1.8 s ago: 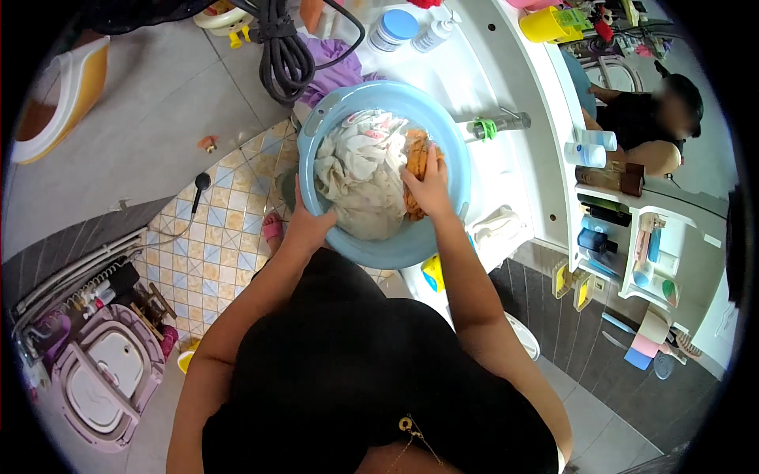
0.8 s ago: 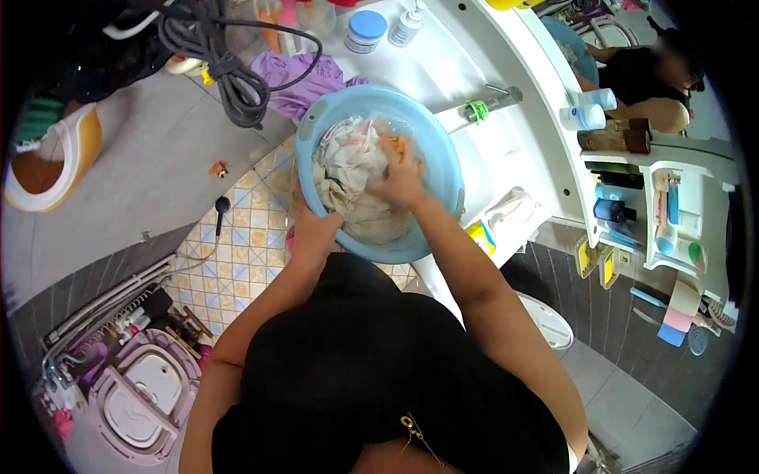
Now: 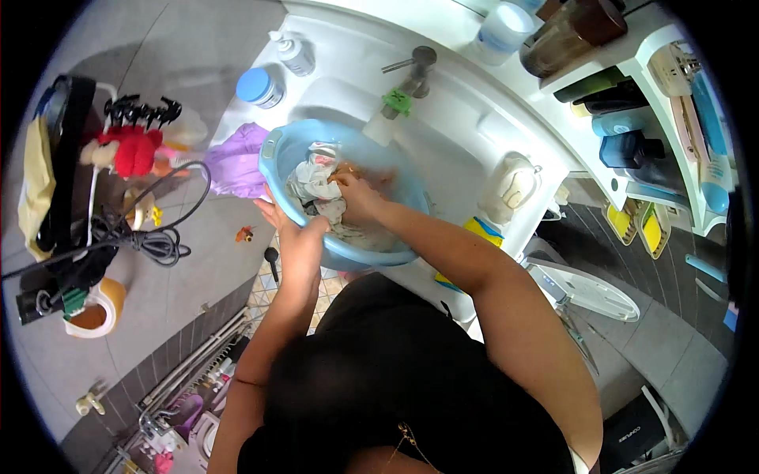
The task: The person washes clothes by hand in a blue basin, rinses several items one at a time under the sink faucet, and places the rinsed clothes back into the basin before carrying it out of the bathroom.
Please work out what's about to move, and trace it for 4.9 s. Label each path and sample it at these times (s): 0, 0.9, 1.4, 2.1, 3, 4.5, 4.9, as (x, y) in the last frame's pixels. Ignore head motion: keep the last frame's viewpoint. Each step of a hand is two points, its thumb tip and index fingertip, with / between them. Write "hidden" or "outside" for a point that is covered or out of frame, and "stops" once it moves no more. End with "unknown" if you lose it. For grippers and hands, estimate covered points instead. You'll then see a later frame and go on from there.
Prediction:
light blue plastic basin: (346, 196) (336, 181) (312, 182) (295, 195) (303, 188) (320, 179) (328, 169)
cream floral pants: (356, 230) (356, 216) (411, 212) (404, 202) (404, 202) hidden hidden
orange garment: (362, 181) (397, 168) (407, 164) (423, 158) stops
white garment with pink print: (313, 180) (347, 162) (405, 159) (374, 161) (374, 161) hidden hidden
small gray cloth: hidden hidden (338, 204) (321, 198) (378, 170) hidden hidden
left hand: (322, 220)/(271, 180) (284, 198)/(237, 176) (270, 205)/(228, 171) (270, 237)/(233, 177) (282, 214)/(246, 161) (300, 218)/(264, 177) (304, 200)/(262, 182)
right hand: (334, 215)/(329, 186) (354, 195)/(347, 175) (415, 199)/(415, 175) (337, 195)/(331, 188) (406, 63)/(394, 60) (378, 139)/(370, 136) (348, 122)/(333, 127)

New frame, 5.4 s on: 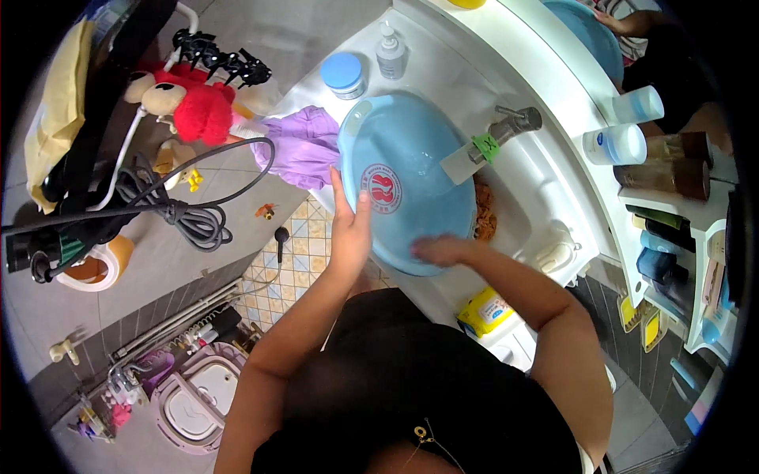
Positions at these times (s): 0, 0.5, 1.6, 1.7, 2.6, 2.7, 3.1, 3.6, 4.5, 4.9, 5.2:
light blue plastic basin: (407, 185) (404, 184) (403, 183) (399, 184) (401, 182) (399, 180) (408, 180) (405, 181) (469, 177) (443, 209) (413, 287)
left hand: (363, 193)/(329, 170) (358, 194)/(324, 174) (358, 202)/(327, 187) (357, 203)/(326, 188) (365, 217)/(325, 190) (366, 214)/(325, 188) (371, 221)/(328, 188) (373, 228)/(325, 194) (303, 309)/(267, 277) (268, 332)/(241, 302) (239, 340)/(226, 319)
right hand: (413, 243)/(410, 232) (419, 182)/(410, 165) (373, 174)/(375, 150) (376, 166)/(372, 144) (406, 158)/(396, 141) (420, 168)/(413, 151) (410, 173)/(415, 153) (384, 242)/(373, 241) (540, 245)/(526, 228) (523, 258)/(515, 234) (478, 367)/(478, 341)

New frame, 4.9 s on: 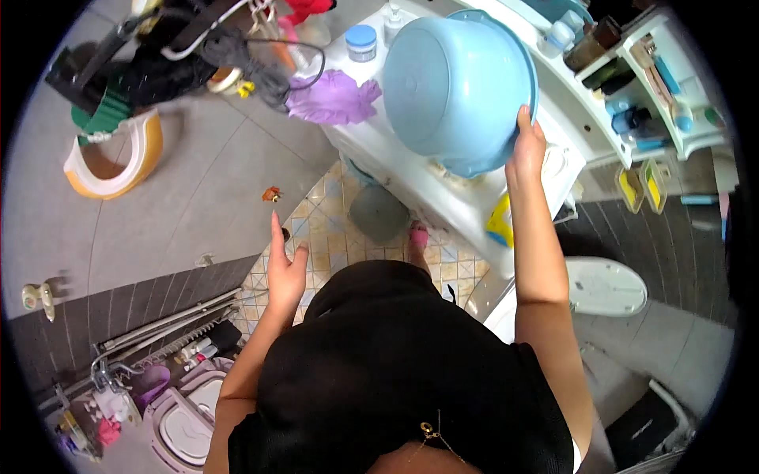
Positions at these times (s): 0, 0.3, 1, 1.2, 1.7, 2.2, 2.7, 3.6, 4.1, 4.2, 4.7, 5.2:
light blue plastic basin: (459, 92) (458, 124) (378, 298) (403, 293) (428, 243) hidden hidden hidden hidden hidden hidden hidden
orange garment: (481, 137) (481, 137) (481, 137) hidden hidden hidden hidden (476, 135) (449, 143) (443, 144) (433, 145) (450, 129)
white garment with pink print: hidden hidden hidden hidden hidden hidden hidden (426, 116) (426, 116) (426, 116) (426, 116) (400, 121)
small gray cloth: hidden hidden hidden hidden hidden hidden hidden (441, 121) (441, 121) (441, 121) (441, 121) (416, 144)
green plastic stool: (379, 213) (379, 213) (379, 213) (379, 213) (379, 213) (379, 213) (322, 216) (318, 199) stops
left hand: (302, 247)/(272, 215) (254, 303)/(238, 281) (316, 358)/(304, 349) (338, 367)/(326, 358) (350, 374)/(342, 363) (343, 371)/(336, 363) (346, 365)/(338, 354) (320, 220)/(315, 210) (336, 162)/(340, 168) (349, 157)/(347, 163) (335, 183)/(331, 186) (327, 184)/(330, 187)
right hand: (525, 107)/(513, 105) (535, 159)/(523, 151) (405, 311)/(405, 301) (424, 306)/(426, 296) (427, 260)/(431, 257) (415, 222)/(422, 220) (348, 233)/(349, 220) (480, 148)/(487, 143) (429, 150)/(430, 149) (432, 145)/(430, 143) (416, 152)/(419, 145) (405, 145)/(404, 140)

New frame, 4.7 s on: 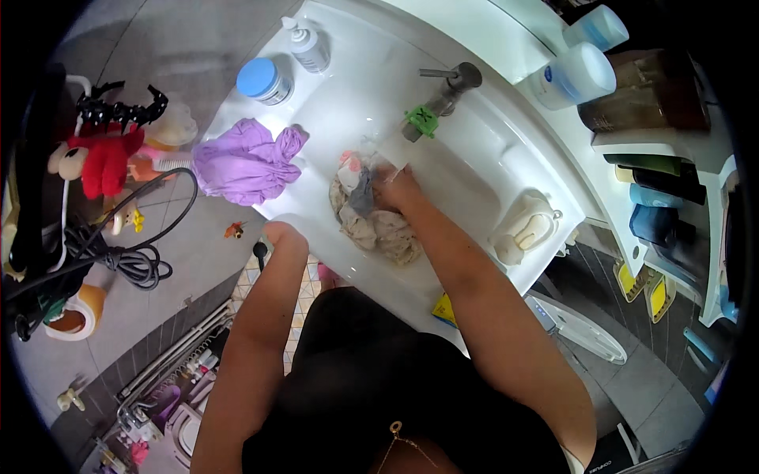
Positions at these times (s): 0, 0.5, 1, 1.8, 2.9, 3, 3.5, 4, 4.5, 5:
cream floral pants: (387, 232) (387, 232) (387, 232) (387, 232) (387, 232) (387, 232) (379, 174) (390, 176) (419, 206) (410, 204)
orange garment: (387, 192) (395, 195) (395, 195) (357, 182) (365, 197) (369, 190) (356, 179) stops
white garment with pink print: (349, 171) (334, 179) (369, 159) (311, 146) (352, 161) (357, 151) (344, 147) stops
small gray cloth: (363, 193) (355, 209) (386, 129) stops
left hand: (287, 228)/(285, 229) (281, 226)/(285, 227) (285, 219)/(292, 221) (291, 226)/(302, 226) (290, 225)/(301, 226) (292, 226)/(302, 227) (297, 224)/(302, 226) (290, 226)/(297, 229) (289, 226)/(299, 229) (289, 224)/(290, 228)
right hand: (377, 183)/(382, 170) (355, 188)/(356, 177) (401, 154)/(408, 150) (365, 170)/(356, 153) (350, 158)/(358, 145) (347, 145)/(358, 132) (372, 205)/(371, 195) (382, 185)/(393, 176) (423, 194)/(439, 179) (427, 180)/(431, 177)

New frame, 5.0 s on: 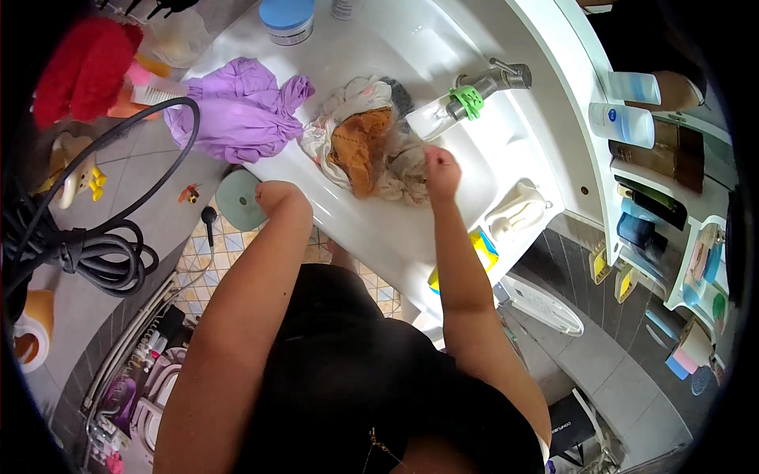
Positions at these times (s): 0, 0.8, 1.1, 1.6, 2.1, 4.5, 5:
cream floral pants: (406, 175) (517, 204) (416, 174) (401, 173) (403, 180) (626, 424) (634, 415)
left hand: (266, 190)/(265, 195) (264, 183)/(266, 188) (258, 184)/(251, 187) (381, 192)/(382, 162) (374, 207)/(381, 170) unknown
right hand: (424, 154)/(427, 151) (648, 256)/(648, 244) (436, 194)/(431, 185) (395, 189)/(401, 185) (399, 203)/(404, 192) unknown

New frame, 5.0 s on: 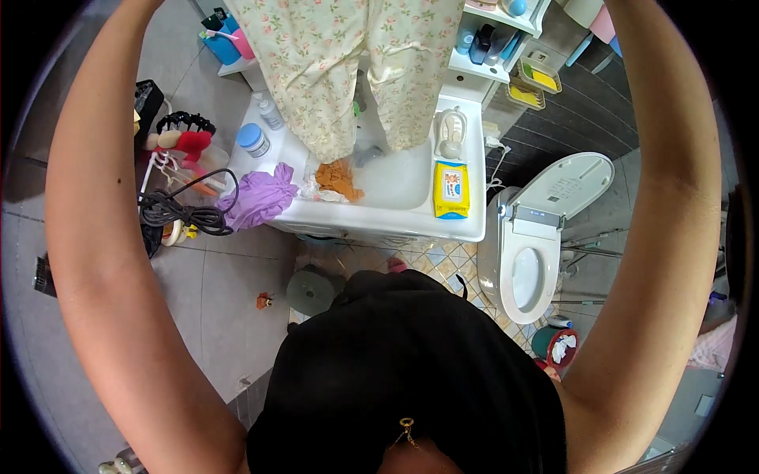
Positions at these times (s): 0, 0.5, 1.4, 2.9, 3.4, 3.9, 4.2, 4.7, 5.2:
cream floral pants: (356, 52) (356, 48) (388, 113) (377, 175) (371, 176) (379, 175) (383, 176) (374, 178) (387, 183)

